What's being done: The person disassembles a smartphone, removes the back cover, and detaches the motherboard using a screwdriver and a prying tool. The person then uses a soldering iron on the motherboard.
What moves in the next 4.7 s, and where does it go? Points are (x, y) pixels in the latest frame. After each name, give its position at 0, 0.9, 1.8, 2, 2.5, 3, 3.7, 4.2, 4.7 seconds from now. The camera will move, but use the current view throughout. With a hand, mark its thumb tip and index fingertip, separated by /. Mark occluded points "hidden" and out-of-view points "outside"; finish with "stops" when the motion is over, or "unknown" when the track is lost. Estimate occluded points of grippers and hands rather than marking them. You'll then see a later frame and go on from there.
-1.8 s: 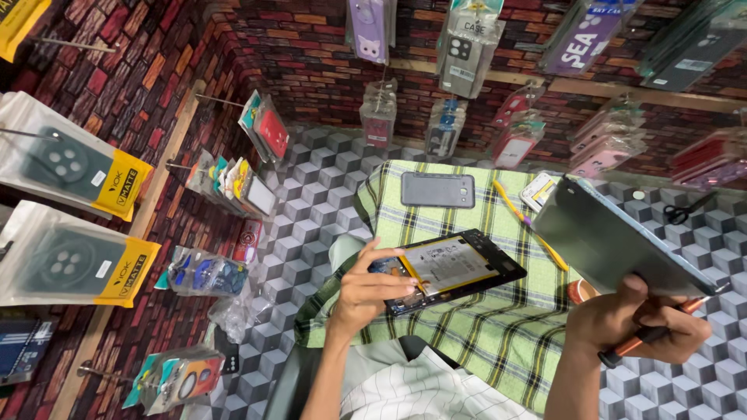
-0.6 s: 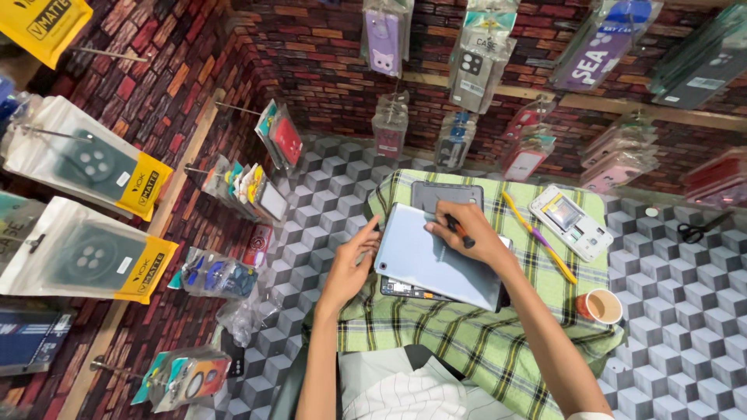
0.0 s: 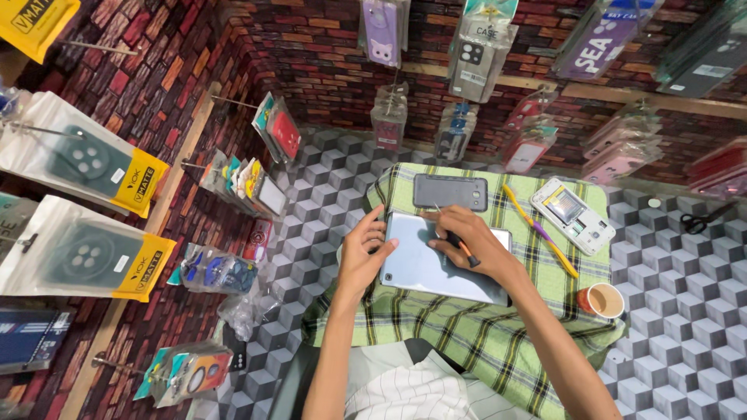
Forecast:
grey tablet back cover: (445, 259) (459, 250) (451, 212) (452, 217) (475, 228) (468, 235) (468, 231) (479, 245) (476, 253)
orange and black screwdriver: (459, 243) (483, 234) (515, 241) (513, 252) (550, 260) (547, 266) (569, 265) (553, 295) (572, 335)
left hand: (398, 243)/(384, 204) (420, 239)/(419, 220) (392, 196)/(408, 201) (399, 191)/(405, 212) (429, 203)/(433, 214) (418, 212)/(436, 215) (423, 219)/(419, 216) (440, 248)/(450, 225) (470, 256)/(460, 247)
right hand: (431, 246)/(450, 235) (445, 214)/(476, 224) (505, 198)/(513, 227) (507, 206)/(512, 236) (536, 223)/(543, 235) (531, 219)/(544, 245) (533, 229)/(554, 246) (506, 247)/(540, 274) (552, 327)/(550, 286)

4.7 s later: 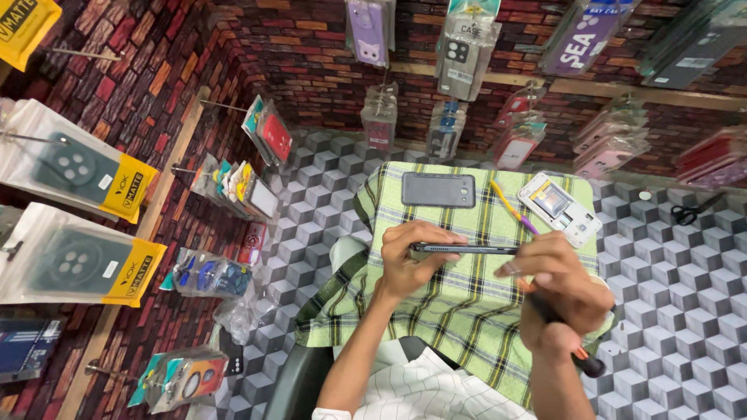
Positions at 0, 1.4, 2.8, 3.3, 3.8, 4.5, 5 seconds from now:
grey tablet back cover: (465, 249) (456, 245) (453, 249) (454, 246) (450, 247) stops
orange and black screwdriver: (558, 327) (546, 275) (534, 283) (538, 267) (528, 272) (527, 265) (525, 267)
right hand: (537, 319)/(537, 279) (489, 252)/(496, 255) (477, 258)/(483, 257) (480, 246)/(490, 255) (470, 250)/(481, 252) (471, 246)/(483, 252) (466, 250)/(479, 256)

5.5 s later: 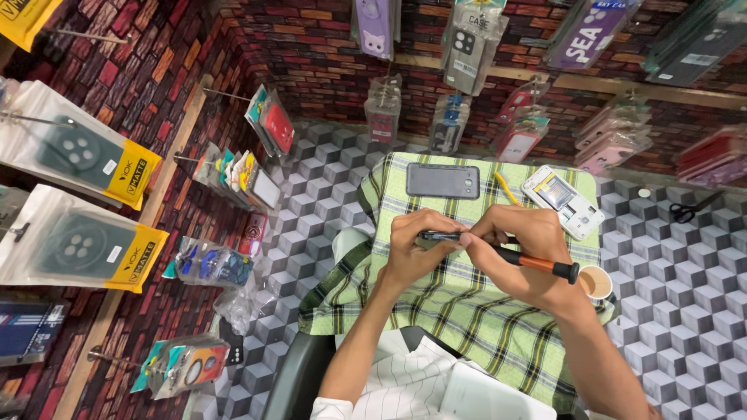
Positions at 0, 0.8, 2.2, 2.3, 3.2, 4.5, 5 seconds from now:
grey tablet back cover: (448, 236) (450, 214) (456, 210) (456, 208) (553, 183) (551, 191) (550, 192)
orange and black screwdriver: (523, 259) (512, 242) (544, 251) (540, 250) (629, 174) (600, 180) (599, 179)
left hand: (467, 245)/(455, 233) (425, 227)/(422, 213) (398, 211)/(407, 202) (396, 209)/(404, 201) (489, 193)/(499, 187) (534, 393)/(531, 382) (499, 243)/(525, 223)
right hand: (466, 240)/(479, 244) (467, 206)/(497, 214) (513, 221)/(535, 235) (505, 220)/(533, 232) (576, 149)/(604, 169) (560, 153)/(594, 167) (549, 153)/(592, 161)

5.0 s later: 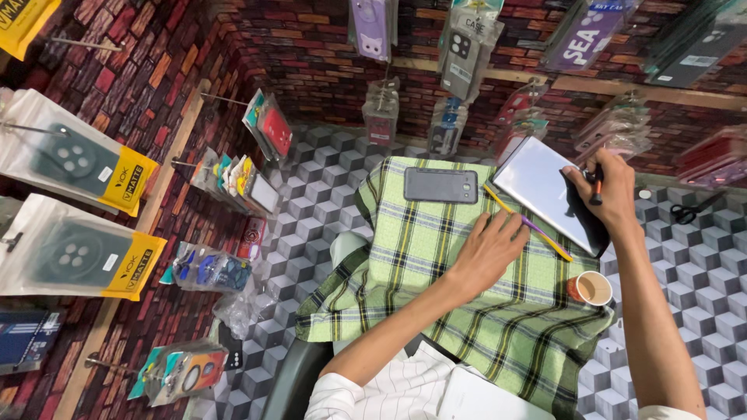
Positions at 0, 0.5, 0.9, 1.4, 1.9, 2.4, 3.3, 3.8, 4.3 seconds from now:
grey tablet back cover: (549, 195) (548, 196) (549, 197) (549, 199) (550, 198) (551, 199) (551, 202) (550, 203) (582, 200)
orange and black screwdriver: (598, 182) (595, 184) (594, 183) (592, 183) (590, 183) (588, 185) (589, 184) (594, 180) (507, 265)
yellow and purple toothbrush: (528, 223) (538, 236) (489, 191) (429, 172) (420, 177) stops
white tablet back cover: (490, 398) (490, 398) (490, 398) (490, 398) (490, 398) (486, 398) (444, 327) (451, 246) (453, 246)
left hand: (499, 247)/(524, 226) (504, 230)/(519, 225) (459, 199)/(468, 191) (425, 181)/(420, 168) (496, 356)/(484, 348) (485, 396)/(462, 346) (402, 301)/(399, 280) (424, 224)/(418, 211) (424, 231)/(411, 212)
right hand: (548, 156)/(591, 164) (548, 160)/(581, 164) (548, 161)/(578, 165) (549, 162)/(576, 165) (547, 165)/(574, 164) (546, 164)/(573, 167) (546, 163)/(571, 166) (549, 161)/(577, 150) (469, 266)/(499, 252)

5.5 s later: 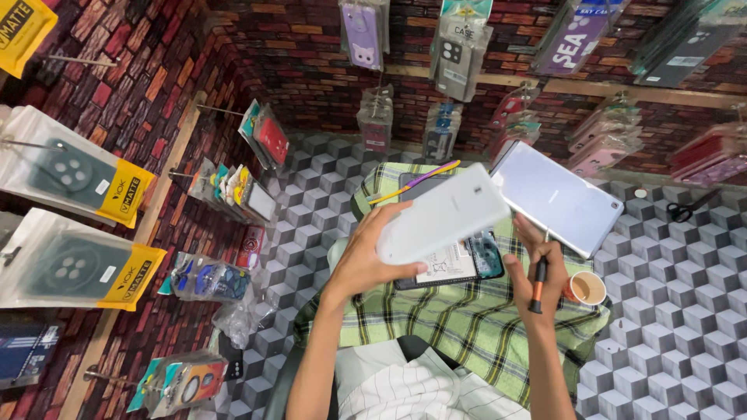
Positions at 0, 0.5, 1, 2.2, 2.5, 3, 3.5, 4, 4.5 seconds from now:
orange and black screwdriver: (539, 278) (526, 270) (577, 242) (561, 198) (535, 214) (516, 253) (514, 262) (535, 255) (503, 265)
white tablet back cover: (442, 215) (458, 209) (522, 192) (530, 188) (522, 191) stops
tablet body with blue circuit board: (453, 261) (453, 261) (453, 261) (450, 251) (451, 252) (444, 251) (451, 224) (468, 228) (445, 221)
left hand: (423, 272)/(411, 203) (430, 256)/(453, 219) (431, 242)/(443, 231) (441, 300)/(431, 217) (441, 299)/(433, 215) (432, 296)/(420, 221) (451, 277)/(412, 197) (450, 211)/(443, 215) (415, 189)/(425, 188)
right hand: (506, 250)/(534, 259) (489, 241)/(517, 250) (539, 211)/(571, 228) (562, 180)/(569, 184) (524, 195)/(541, 196) (496, 227)/(518, 235) (483, 236)/(508, 251) (499, 220)/(531, 238) (459, 241)/(490, 243)

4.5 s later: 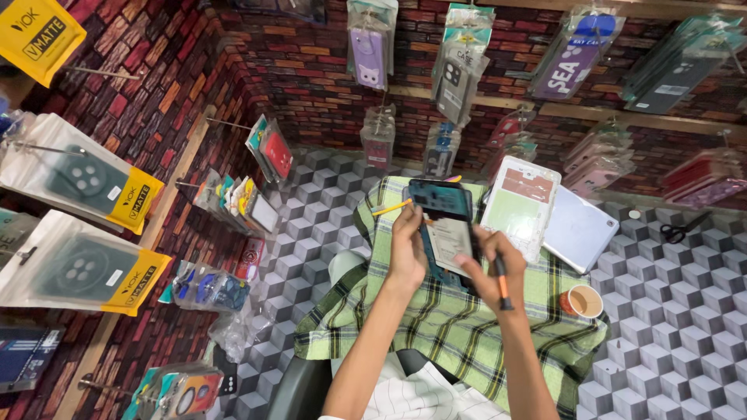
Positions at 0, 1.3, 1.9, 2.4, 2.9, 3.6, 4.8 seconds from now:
orange and black screwdriver: (502, 280) (501, 271) (483, 295) (492, 294) (522, 299) (518, 317) (535, 338)
tablet body with blue circuit board: (446, 234) (430, 255) (423, 262) (438, 261) (441, 263) stops
left hand: (417, 204)/(426, 203) (391, 241)/(395, 232) (393, 255)/(386, 242) (389, 247)/(391, 236) (403, 268)/(394, 238) (407, 290)/(394, 246) (407, 257)/(392, 231)
right hand: (459, 256)/(489, 258) (466, 247)/(490, 258) (448, 287)/(478, 278) (459, 280)/(488, 275) (488, 275)/(500, 272) (493, 306)/(488, 296) (510, 320)/(512, 320)

